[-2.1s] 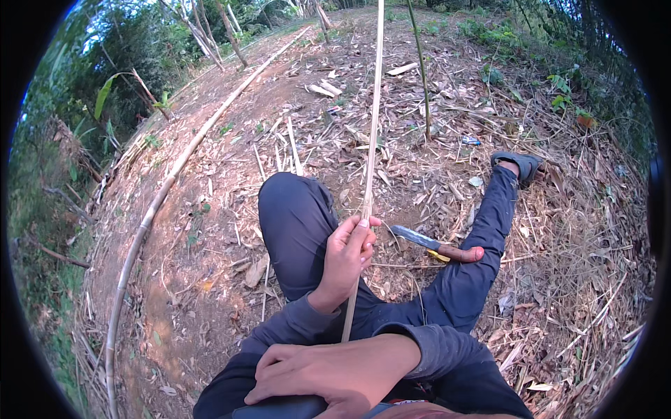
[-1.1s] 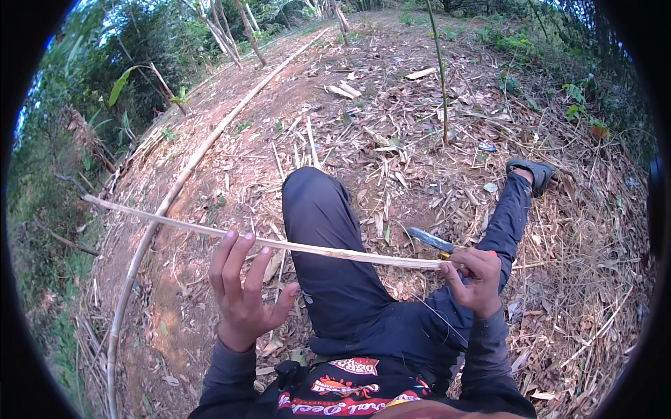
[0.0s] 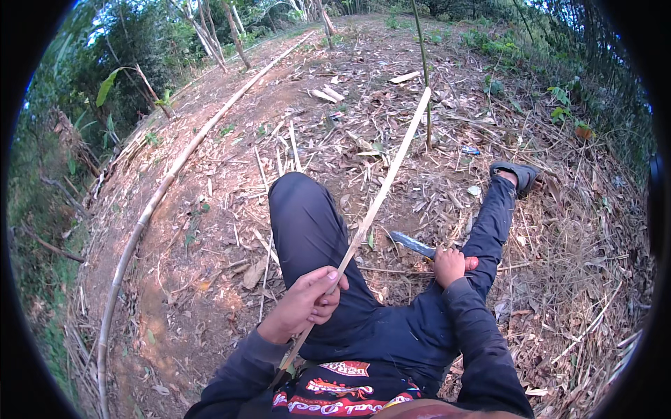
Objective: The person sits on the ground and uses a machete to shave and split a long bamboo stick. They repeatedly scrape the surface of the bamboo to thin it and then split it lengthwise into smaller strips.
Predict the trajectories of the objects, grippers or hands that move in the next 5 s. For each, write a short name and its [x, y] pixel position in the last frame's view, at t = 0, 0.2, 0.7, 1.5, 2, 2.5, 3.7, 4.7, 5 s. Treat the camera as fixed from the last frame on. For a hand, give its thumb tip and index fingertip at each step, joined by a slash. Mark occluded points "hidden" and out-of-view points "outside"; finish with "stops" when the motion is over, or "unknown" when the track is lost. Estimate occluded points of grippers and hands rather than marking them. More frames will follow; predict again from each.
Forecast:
long thin bamboo strip: [359, 239] [357, 232] [357, 196] [391, 251] [405, 257] [391, 266] [398, 276] [395, 271] [398, 260]
machete with red-tipped handle: [431, 252] [428, 250] [475, 191] [344, 280] [373, 280] [515, 217] [395, 263] [399, 238] [377, 267]
left hand: [332, 271]/[340, 289] [337, 263]/[342, 281] [360, 190]/[364, 214] [367, 290]/[370, 297] [385, 289]/[386, 305] [370, 294]/[374, 312] [379, 304]/[376, 321] [377, 295]/[375, 314] [378, 294]/[376, 314]
right hand: [430, 264]/[441, 254] [431, 259]/[442, 256] [446, 237]/[449, 229] [362, 299]/[398, 281] [388, 293]/[424, 271] [508, 242]/[495, 264] [405, 281]/[438, 262] [406, 266]/[433, 259] [393, 287]/[424, 268]

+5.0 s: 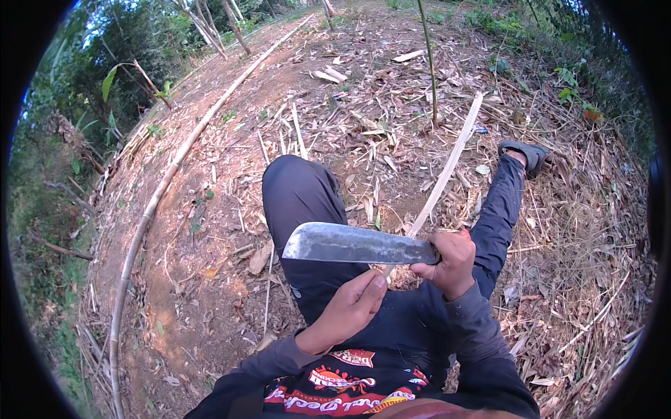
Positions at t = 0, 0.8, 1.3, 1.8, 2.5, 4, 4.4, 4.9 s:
long thin bamboo strip: [407, 241] [399, 269] [375, 269] [397, 247] [404, 246] [390, 239] [392, 240] [386, 243]
machete with red-tipped handle: [386, 248] [469, 180] [495, 188] [357, 265] [368, 256] [366, 260] [382, 219] [426, 192]
left hand: [386, 278]/[384, 299] [375, 301]/[371, 319] [355, 295]/[360, 313] [374, 272]/[378, 288] [386, 274]/[391, 280] [378, 261]/[383, 267] [382, 258]/[387, 269] [368, 268]/[375, 280]
right hand: [402, 270]/[434, 250] [474, 201]/[481, 213] [492, 205]/[477, 227] [380, 281]/[413, 258] [389, 279]/[418, 262] [386, 280]/[421, 256] [396, 255]/[430, 246] [440, 215]/[455, 219]

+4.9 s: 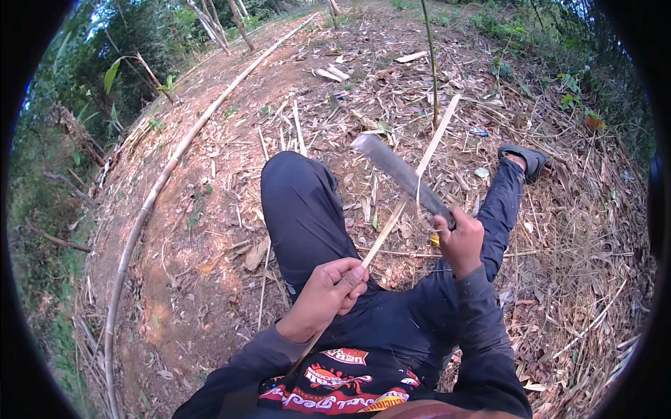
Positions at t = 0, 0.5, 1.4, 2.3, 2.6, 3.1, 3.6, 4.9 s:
long thin bamboo strip: [379, 243] [392, 233] [386, 239] [377, 271] [354, 262] [402, 249] [407, 252] [399, 256]
machete with red-tipped handle: [421, 194] [375, 248] [373, 241] [437, 176] [484, 169] [433, 229] [433, 230] [475, 200]
left hand: [361, 268]/[367, 280] [364, 268]/[368, 283] [366, 273]/[370, 287] [360, 293]/[361, 306] [329, 302]/[332, 312] [390, 261]/[388, 274] [392, 264]/[392, 280] [401, 256]/[406, 271]
right hand: [434, 217]/[450, 221] [387, 265]/[422, 249] [395, 258]/[425, 240] [442, 210]/[460, 215] [480, 182]/[484, 205] [423, 232]/[441, 236] [427, 240]/[441, 237] [480, 217]/[494, 218]

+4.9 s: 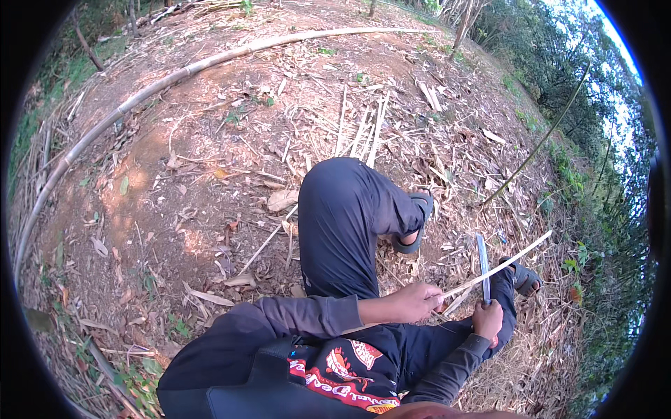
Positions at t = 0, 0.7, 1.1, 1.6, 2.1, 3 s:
long thin bamboo strip: [440, 297] [453, 274] [440, 276] [449, 253] [455, 261] [366, 104]
machete with red-tipped handle: [485, 288] [503, 275] [479, 277] [495, 272] [482, 251] [493, 267]
left hand: [443, 299]/[436, 311] [483, 266]/[477, 276] [442, 271]/[435, 283] [455, 249]/[453, 259] [448, 264]/[442, 271] [359, 111]/[348, 114]
right hand: [481, 302]/[488, 309] [501, 270]/[487, 271] [472, 269]/[468, 271] [483, 270]/[476, 274] [475, 261]/[470, 274] [487, 270]/[479, 280]

